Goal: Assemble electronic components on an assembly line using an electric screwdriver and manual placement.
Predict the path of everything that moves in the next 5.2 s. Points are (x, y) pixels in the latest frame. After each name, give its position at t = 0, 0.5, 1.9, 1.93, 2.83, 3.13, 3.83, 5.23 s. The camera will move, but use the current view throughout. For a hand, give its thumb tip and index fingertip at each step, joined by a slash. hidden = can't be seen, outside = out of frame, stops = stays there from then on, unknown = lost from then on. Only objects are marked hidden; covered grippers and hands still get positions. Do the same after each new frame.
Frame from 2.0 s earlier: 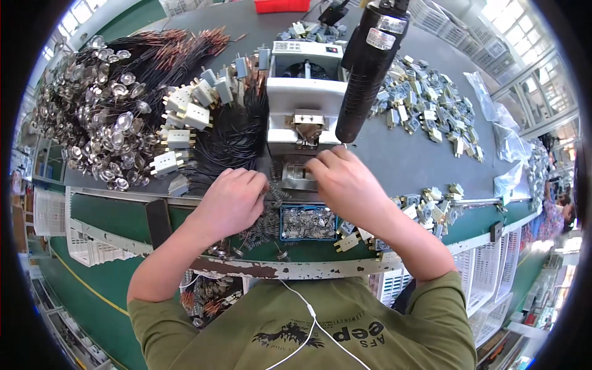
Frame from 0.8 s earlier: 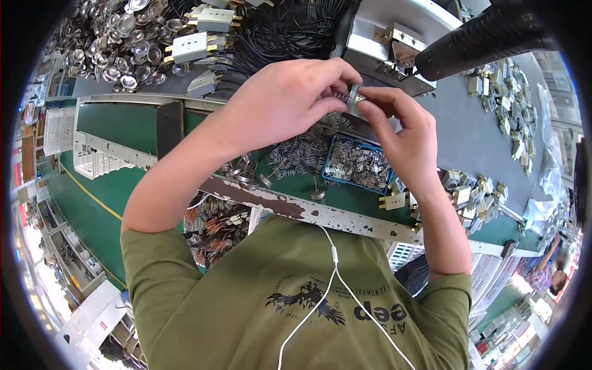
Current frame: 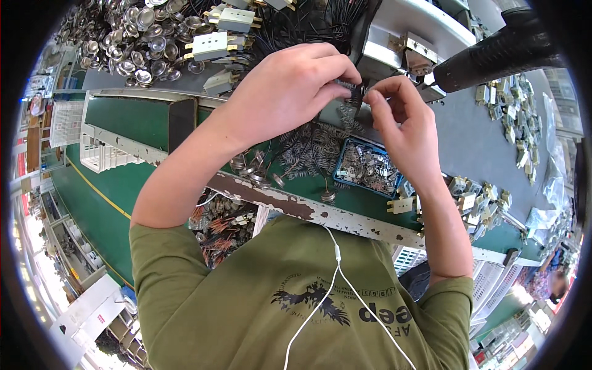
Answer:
round metal capsule with black wire: (278, 180) (278, 180) (434, 139) (435, 138) (422, 171) (418, 179) (443, 115) (371, 158)
left hand: (343, 90)/(359, 65) (344, 93)/(358, 61) (318, 90)/(336, 81) (315, 90)/(334, 80) (377, 100)/(380, 90) (384, 108)/(384, 99) (389, 126)/(389, 114) (352, 149)/(374, 145)
right hand: (369, 103)/(370, 90) (366, 102)/(361, 83) (416, 129)/(429, 121) (417, 132)/(430, 123) (410, 165)/(404, 138) (398, 182)/(408, 146) (435, 121)/(438, 98) (417, 122)/(404, 100)

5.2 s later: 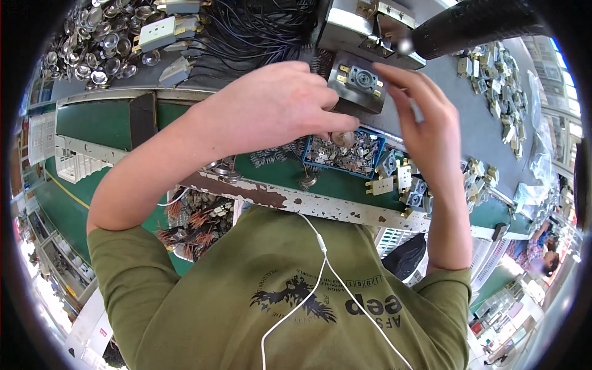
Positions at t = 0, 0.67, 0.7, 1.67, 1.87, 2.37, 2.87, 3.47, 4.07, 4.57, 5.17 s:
black electric screwdriver: (481, 26) (481, 26) (481, 26) (506, 54) (509, 58) (503, 32) (498, 20) (492, 62) (482, 55) (477, 54) (488, 92)
round metal capsule with black wire: (343, 138) (346, 135) (346, 135) (365, 80) stops
left hand: (322, 129)/(347, 123) (326, 138)/(359, 127) (326, 137)/(359, 127) (350, 87)/(363, 73) (347, 85)/(361, 71) (347, 86)/(367, 75) (344, 87)/(364, 76) (348, 88)/(364, 72) (348, 86)/(360, 69) (347, 87)/(364, 73) (341, 153)/(339, 153)
right hand: (394, 96)/(378, 71) (376, 89)/(375, 78) (376, 89)/(376, 78) unknown

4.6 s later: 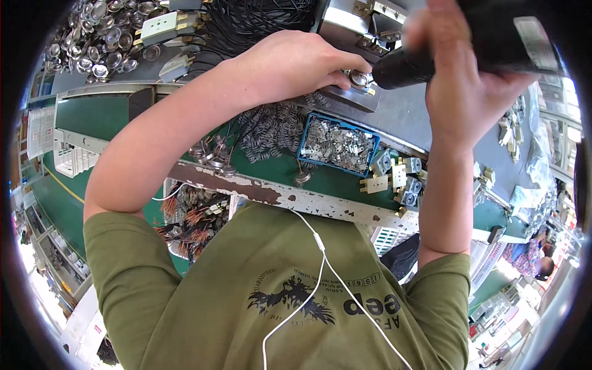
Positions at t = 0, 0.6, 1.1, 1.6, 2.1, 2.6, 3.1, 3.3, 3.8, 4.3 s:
black electric screwdriver: (472, 48) (484, 85) (505, 43) (499, 32) (498, 30) (492, 12) (496, 61) (476, 39) (433, 19) (435, 20)
left hand: (343, 84)/(360, 70) (336, 150)/(334, 150) (345, 155)/(347, 149) (343, 149)/(348, 145) (340, 148)/(342, 143) (346, 129)/(351, 127) (339, 85)/(338, 78) (336, 85)/(337, 78) (340, 80)/(335, 69) (341, 86)/(336, 68)
right hand: outside (511, 45)/(518, 34) unknown

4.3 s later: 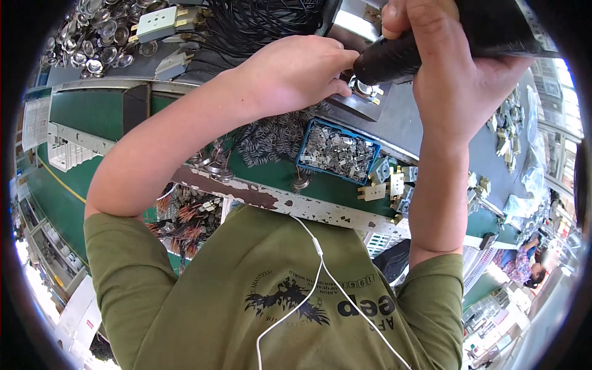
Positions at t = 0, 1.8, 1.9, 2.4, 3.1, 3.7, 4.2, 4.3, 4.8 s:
black electric screwdriver: (449, 37) (485, 43) stops
gray and white switch housing with brass tabs: hidden hidden (401, 191) (442, 163) (362, 79) (364, 84) stops
left hand: (343, 92)/(339, 73) (279, 30)/(287, 22) (291, 73)/(300, 63) (297, 52)/(296, 47) (271, 46)/(281, 27) (225, 110)/(239, 102) (238, 116)/(241, 114) (230, 115)/(238, 112) (348, 86)/(355, 75)
right hand: outside (401, 194)/(396, 167) (400, 191)/(397, 171) (436, 176)/(456, 159) (377, 96)/(373, 84) (271, 143)/(255, 126) (299, 158)/(276, 149) (302, 160)/(283, 156) (355, 162)/(343, 120)

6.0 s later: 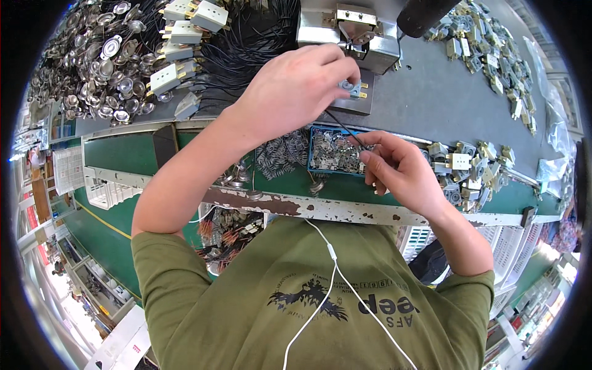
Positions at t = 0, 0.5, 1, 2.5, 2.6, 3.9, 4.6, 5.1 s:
black electric screwdriver: (426, 14) (426, 14) (426, 14) (426, 14) (426, 14) outside (452, 25) (439, 30)
round metal capsule with black wire: (377, 182) (409, 122) (371, 111) (357, 120) (358, 121) (350, 86) stops
left hand: (341, 91)/(344, 79) (342, 121)/(353, 109) (326, 106)/(325, 95) (335, 127)/(327, 106) (334, 127)/(329, 106) (334, 94)/(347, 79) (336, 92)/(350, 76) (336, 97)/(346, 80)
right hand: (361, 158)/(351, 146) (397, 136)/(401, 100) (389, 107)/(366, 91) (367, 131)/(351, 106) (372, 130)/(356, 103) unknown

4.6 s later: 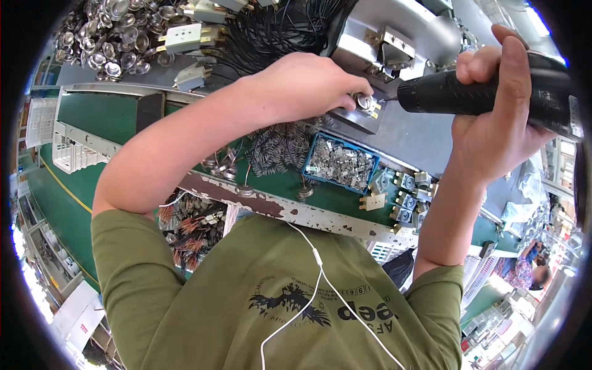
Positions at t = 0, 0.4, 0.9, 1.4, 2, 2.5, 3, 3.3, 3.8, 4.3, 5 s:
black electric screwdriver: (490, 92) (474, 87) (467, 85) (470, 113) (487, 73) (489, 63) (462, 21) (477, 47) (482, 88) (455, 61) (436, 53)
left hand: (348, 105)/(363, 93) (346, 109)/(358, 96) (345, 107)/(360, 93) (348, 142)/(361, 137) (343, 161)/(347, 157) (343, 162)/(347, 157) (347, 134)/(343, 124) (352, 111)/(349, 100) (347, 109)/(345, 101) (340, 108)/(343, 101) (345, 104)/(342, 86)
right hand: (508, 45)/(501, 29) (466, 43)/(465, 37) (447, 43)/(461, 38) (497, 91)/(503, 83) (514, 50)/(524, 55) (499, 19)/(504, 17) unknown

